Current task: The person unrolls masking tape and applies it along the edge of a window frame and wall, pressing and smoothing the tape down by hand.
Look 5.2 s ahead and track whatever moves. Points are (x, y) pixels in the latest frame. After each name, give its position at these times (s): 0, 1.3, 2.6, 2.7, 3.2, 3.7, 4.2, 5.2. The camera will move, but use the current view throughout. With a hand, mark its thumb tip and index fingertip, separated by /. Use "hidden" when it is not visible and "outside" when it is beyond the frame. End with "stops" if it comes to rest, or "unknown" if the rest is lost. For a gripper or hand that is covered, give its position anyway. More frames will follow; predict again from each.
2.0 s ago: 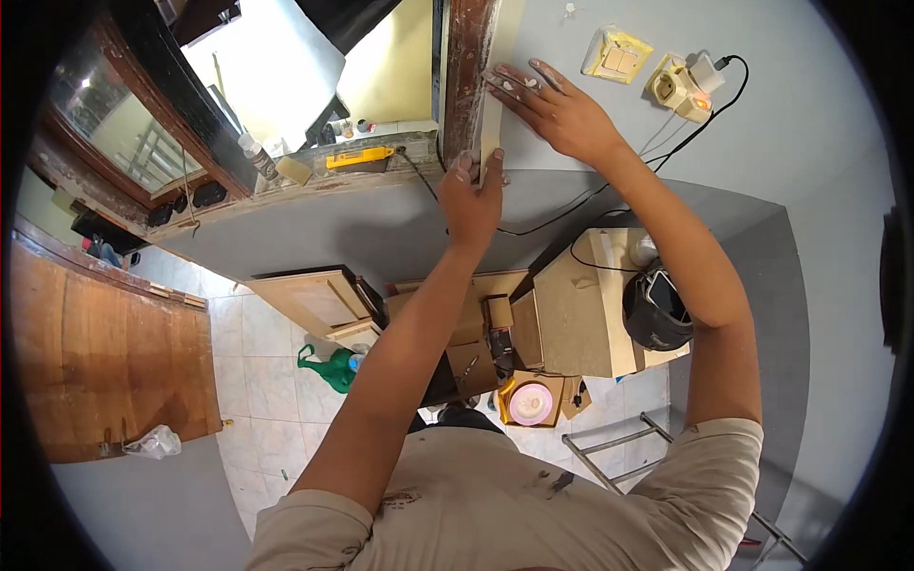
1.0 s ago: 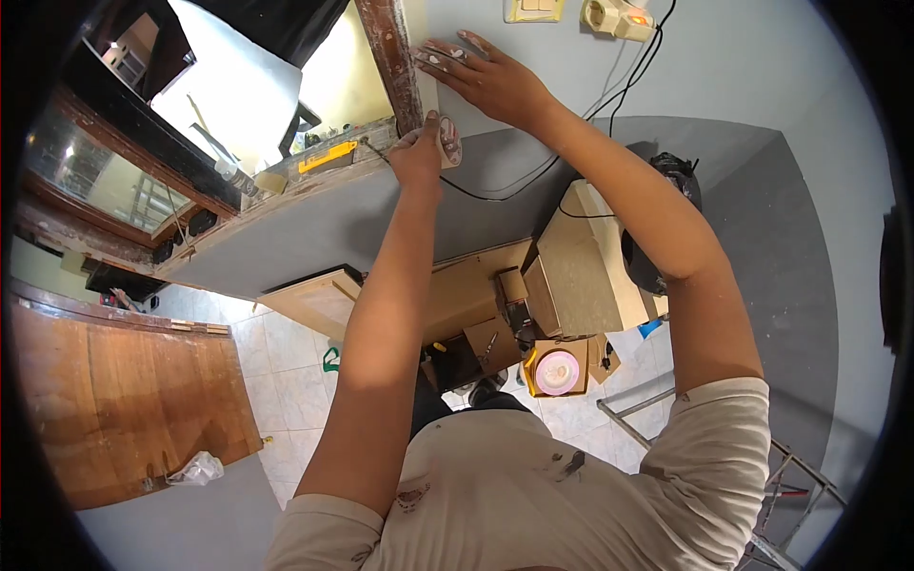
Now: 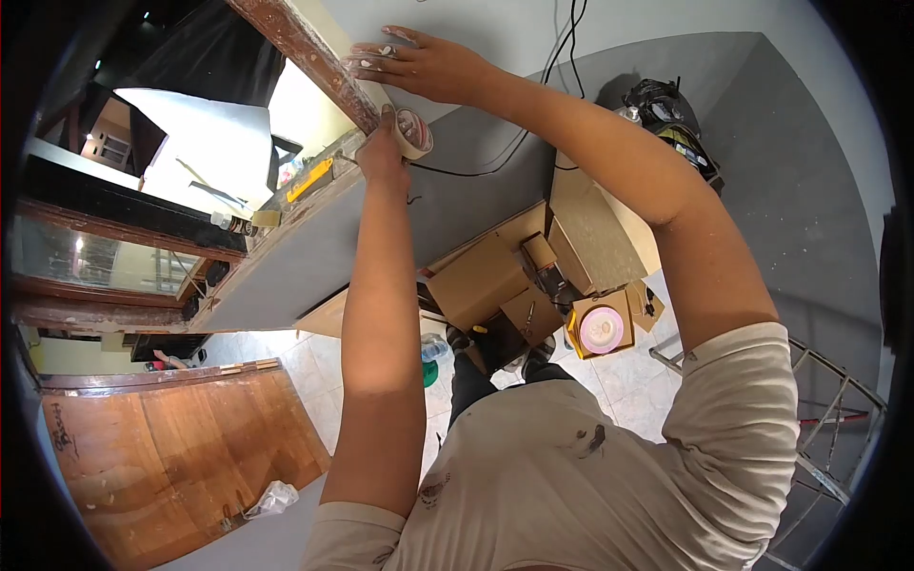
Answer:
roll of masking tape: (411, 133) (411, 133) (415, 136) (415, 135) (415, 135) (416, 134) (416, 136) (425, 154)
left hand: (388, 107)/(390, 116) (385, 103)/(390, 111) (388, 104)/(394, 118) (387, 103)/(393, 118) (387, 101)/(391, 117) (389, 101)/(398, 120) (389, 104)/(399, 123) (405, 125)/(416, 140)
right hand: (404, 79)/(356, 75) (397, 58)/(339, 63) (419, 79)/(364, 78) (419, 78)/(363, 78) (410, 90)/(369, 80) (417, 76)/(374, 86) (413, 82)/(365, 79) (418, 86)/(360, 82)

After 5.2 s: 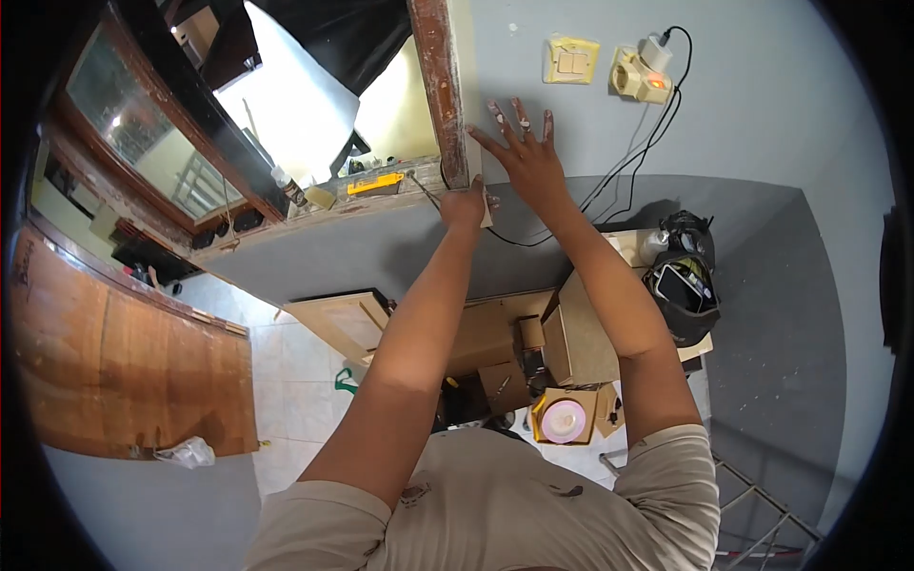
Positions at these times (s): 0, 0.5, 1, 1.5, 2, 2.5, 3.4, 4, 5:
roll of masking tape: (484, 207) (483, 205) (484, 206) (488, 207) (486, 207) (484, 208) (480, 220) (472, 220) (471, 223)
left hand: (479, 175)/(481, 192) (479, 170)/(476, 188) (480, 175)/(470, 195) (479, 175)/(471, 194) (480, 175)/(477, 193) (480, 177)/(483, 195) (478, 190)/(482, 215) (477, 204)/(481, 222) (478, 202)/(478, 222)
right hand: (510, 150)/(470, 125) (503, 162)/(472, 136) (511, 174)/(474, 148) (506, 175)/(470, 149) (510, 150)/(470, 130) (507, 176)/(473, 166) (506, 178)/(470, 166) (504, 184)/(471, 167) (507, 187)/(471, 167)

